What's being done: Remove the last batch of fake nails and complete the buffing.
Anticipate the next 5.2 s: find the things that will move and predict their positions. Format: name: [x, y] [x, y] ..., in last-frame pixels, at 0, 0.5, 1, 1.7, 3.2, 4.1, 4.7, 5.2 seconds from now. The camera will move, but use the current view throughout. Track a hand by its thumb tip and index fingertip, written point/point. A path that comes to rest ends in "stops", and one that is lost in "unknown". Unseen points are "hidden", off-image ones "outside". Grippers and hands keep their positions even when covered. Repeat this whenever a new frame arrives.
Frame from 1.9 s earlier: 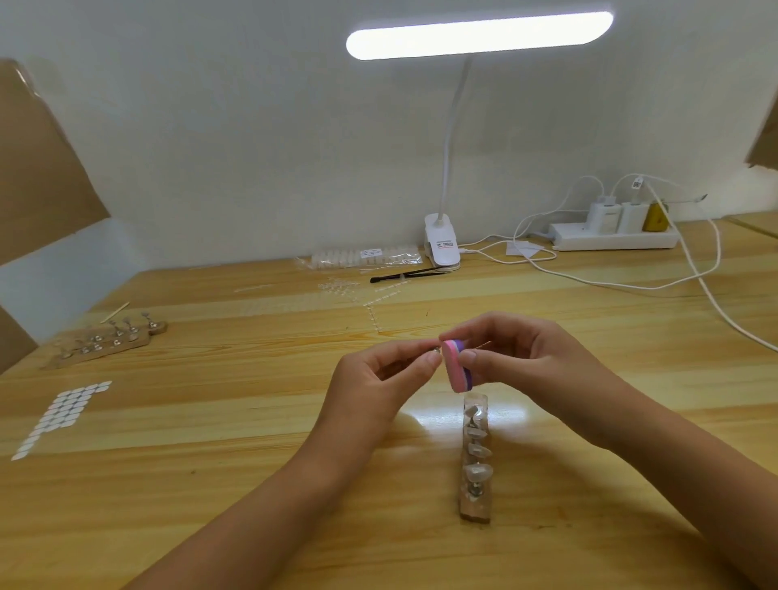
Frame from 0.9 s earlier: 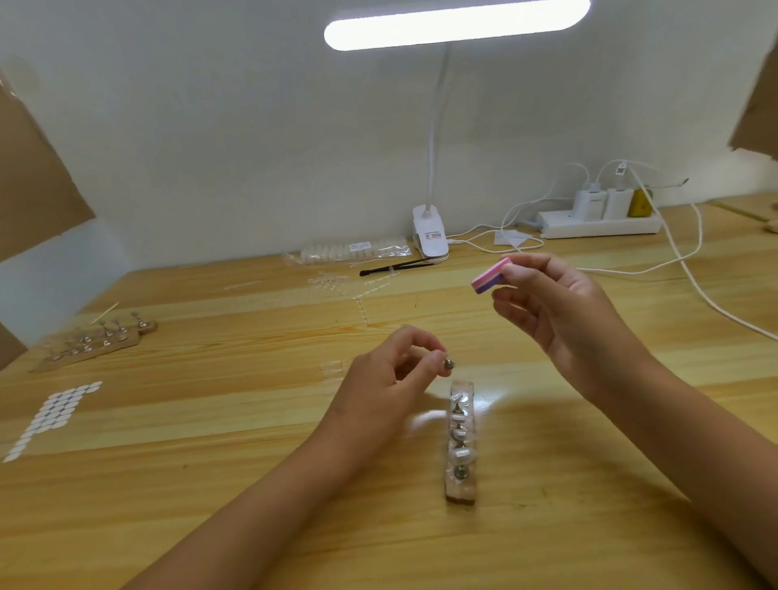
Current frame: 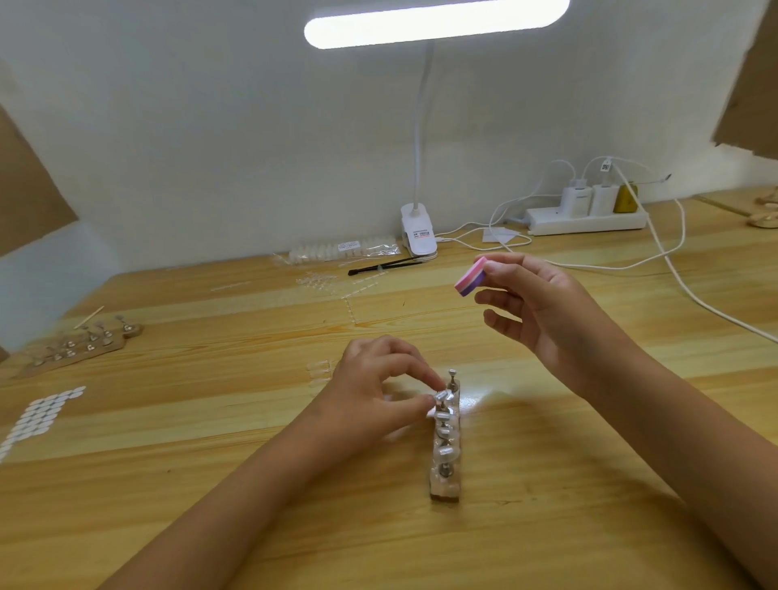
pink and purple nail buffer: [470, 276] [457, 292] [450, 302] [430, 333] [423, 354] [432, 327] [442, 334] [450, 309]
fake nail on metal peg: [442, 400] [449, 398] [399, 331] [408, 342] stops
left hand: [439, 399]/[448, 390] [457, 409]/[451, 399] [408, 342]/[407, 339] [416, 354]/[410, 352] [407, 347]/[412, 339] stops
right hand: [485, 266]/[472, 261] [475, 280]/[455, 275] [465, 294]/[449, 285] [443, 320]/[424, 308] [431, 341]/[418, 332] [447, 322]/[431, 313] [450, 327]/[437, 318] [462, 303]/[449, 295]

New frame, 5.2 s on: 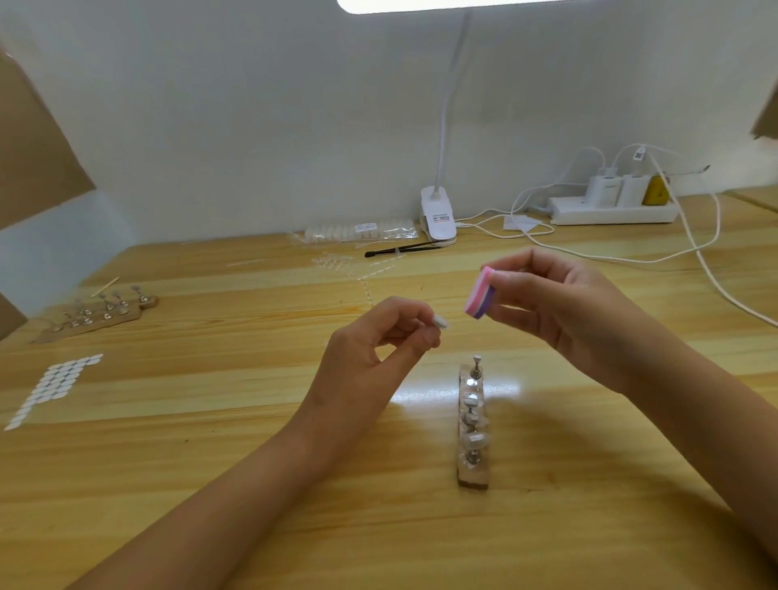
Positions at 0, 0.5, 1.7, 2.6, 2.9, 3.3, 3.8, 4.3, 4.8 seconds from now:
pink and purple nail buffer: [480, 292] [470, 301] [470, 342] [463, 334] [479, 329] [514, 259] [521, 283] [507, 322] [501, 330]
fake nail on metal peg: [438, 322] [437, 322] [441, 323] [443, 329] [430, 330] [474, 379] [472, 385] stops
left hand: [437, 331]/[443, 325] [437, 333]/[443, 325] [439, 335]/[444, 328] [443, 341]/[447, 332] [431, 338]/[436, 332] [477, 381]/[476, 374] [471, 398]/[473, 386] [473, 411]/[472, 398] [481, 415]/[474, 403]
right hand: [495, 286]/[479, 277] [491, 299]/[475, 289] [481, 324]/[462, 318] [469, 323]/[453, 317] [490, 312]/[467, 308] [533, 245]/[516, 244] [515, 273]/[494, 271] [490, 307]/[470, 326] [485, 313]/[469, 332]

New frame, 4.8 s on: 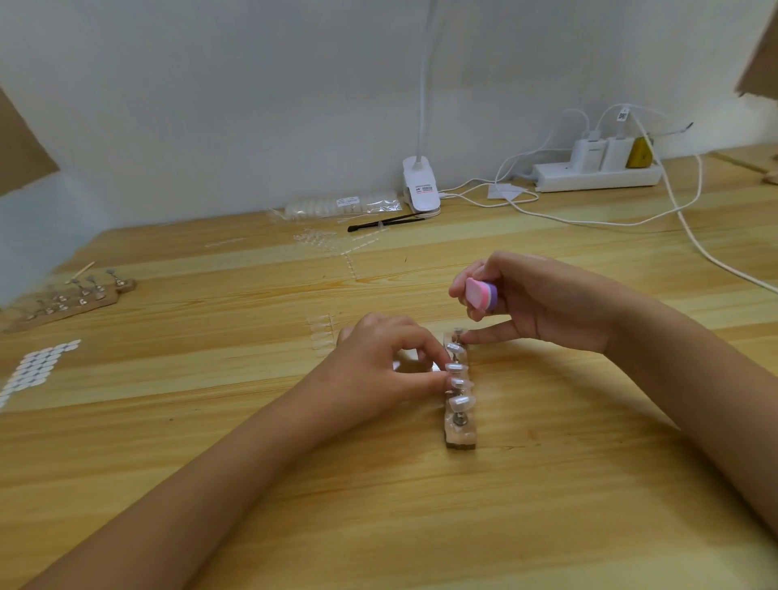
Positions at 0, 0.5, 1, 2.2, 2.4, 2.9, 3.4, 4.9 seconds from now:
pink and purple nail buffer: [481, 294] [479, 271] [446, 292] [441, 297] [440, 304] [443, 303] [470, 296] [434, 301]
fake nail on metal peg: [453, 370] [415, 297] [421, 298] [419, 296] [420, 298] [424, 299] [411, 290] [414, 294]
left hand: [463, 379]/[456, 368] [423, 314]/[416, 308] [426, 310]/[422, 302] [423, 310]/[418, 308] [423, 310]/[419, 307] [422, 311]/[423, 304] [414, 303]/[415, 298] [417, 305]/[423, 282]
right hand: [466, 279]/[450, 298] [477, 257]/[452, 264] [455, 281]/[435, 274] [451, 284]/[436, 276] [453, 289]/[435, 281] [452, 288]/[431, 281] [455, 276]/[417, 270] [444, 290]/[429, 275]

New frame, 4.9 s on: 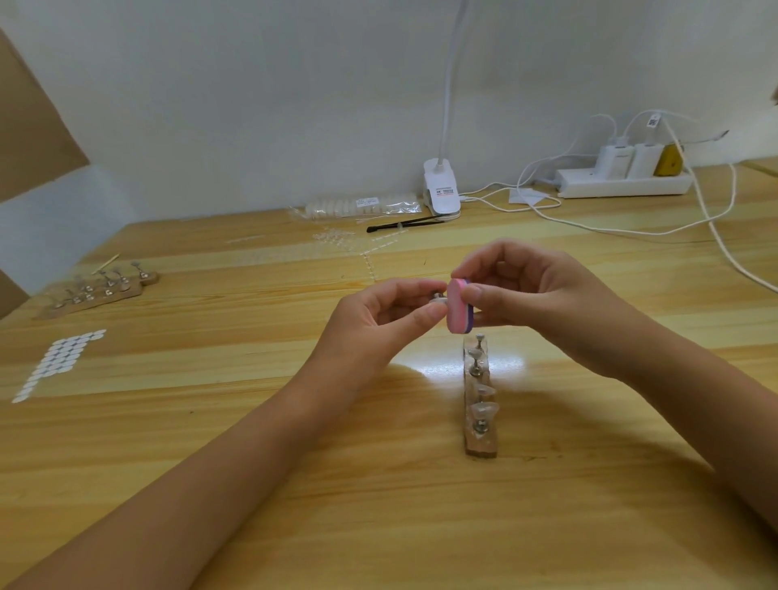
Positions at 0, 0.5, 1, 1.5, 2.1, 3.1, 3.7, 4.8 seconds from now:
pink and purple nail buffer: [459, 305] [465, 278] [464, 297] [472, 294] [457, 316] [492, 257] [489, 259] [484, 268]
fake nail on metal peg: [439, 298] [441, 299] [442, 302] [456, 318] [439, 300] [465, 370] [484, 368] [483, 372]
left hand: [441, 309]/[446, 285] [442, 309]/[447, 286] [445, 315]/[451, 288] [460, 329]/[467, 303] [439, 304]/[451, 287] [465, 355]/[468, 350] [481, 369]/[495, 345] [477, 375]/[474, 365]
right hand: [470, 295]/[454, 278] [482, 269]/[475, 256] [470, 288]/[456, 273] [471, 280]/[464, 268] [456, 304]/[448, 291] [502, 240]/[490, 234] [497, 243]/[488, 235] [491, 253]/[479, 245]

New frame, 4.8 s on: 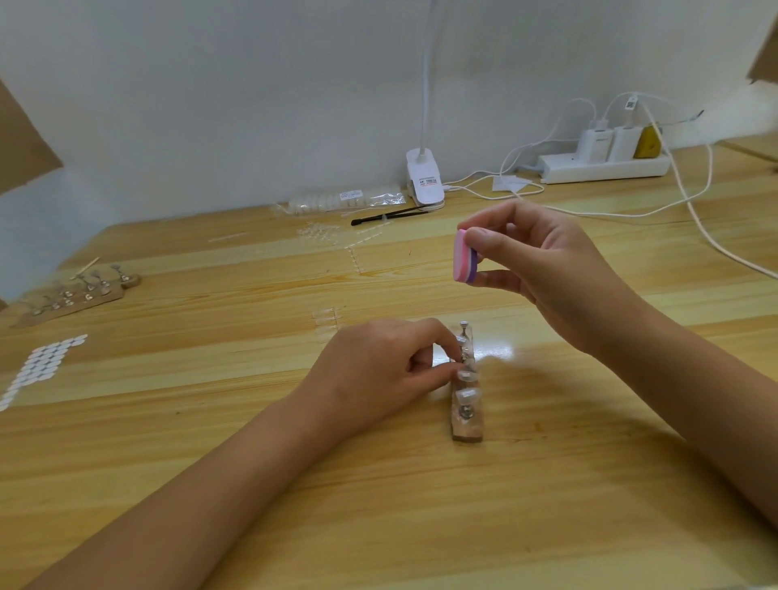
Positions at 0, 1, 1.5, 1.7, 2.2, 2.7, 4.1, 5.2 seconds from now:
pink and purple nail buffer: [464, 255] [460, 264] [462, 262] [461, 264] [464, 258] [445, 279] [426, 299] [442, 290]
fake nail on metal peg: [467, 378] [467, 378] [476, 380] [477, 380] [435, 300] [425, 286] hidden hidden
left hand: [460, 362]/[459, 352] [461, 364]/[458, 359] [465, 383]/[469, 372] [474, 391]/[478, 379] [442, 314]/[441, 306] [429, 301]/[426, 291] [417, 284]/[421, 276] [423, 288]/[431, 273]
right hand: [469, 240]/[459, 232] [464, 248]/[456, 241] [465, 246]/[457, 236] [462, 248]/[455, 240] [470, 243]/[456, 231] [456, 264]/[437, 258] [444, 292]/[423, 272] [447, 274]/[427, 258]

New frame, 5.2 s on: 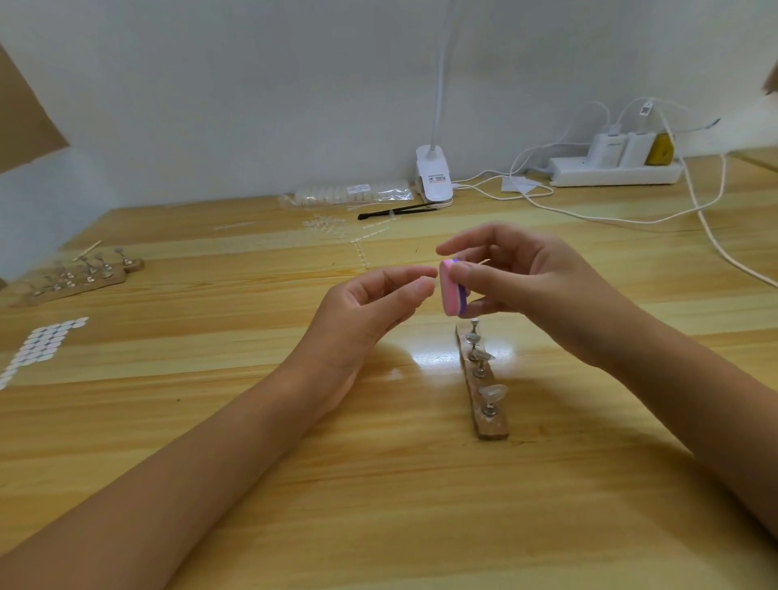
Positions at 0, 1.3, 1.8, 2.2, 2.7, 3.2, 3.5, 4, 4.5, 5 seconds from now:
pink and purple nail buffer: [452, 287] [446, 279] [448, 269] [432, 298] [430, 299] [433, 290] [440, 286] [444, 288] [499, 221] [490, 232]
fake nail on metal peg: hidden hidden hidden hidden hidden hidden hidden [428, 279] [455, 336] [492, 376]
left hand: [433, 284]/[441, 270] [425, 286]/[438, 276] [424, 284]/[431, 270] [419, 283]/[425, 269] [422, 282]/[427, 271] [421, 282]/[425, 269] [419, 281]/[424, 268] [427, 287]/[435, 271] [457, 323]/[453, 318] [498, 372]/[490, 363]
right hand: [459, 271]/[438, 254] [454, 266]/[448, 263] [460, 257]/[455, 245] [445, 280]/[439, 271] [444, 281]/[439, 272] [447, 272]/[446, 266] [447, 270]/[437, 263] [446, 275]/[433, 265] [512, 205]/[503, 202] [501, 215]/[494, 211]

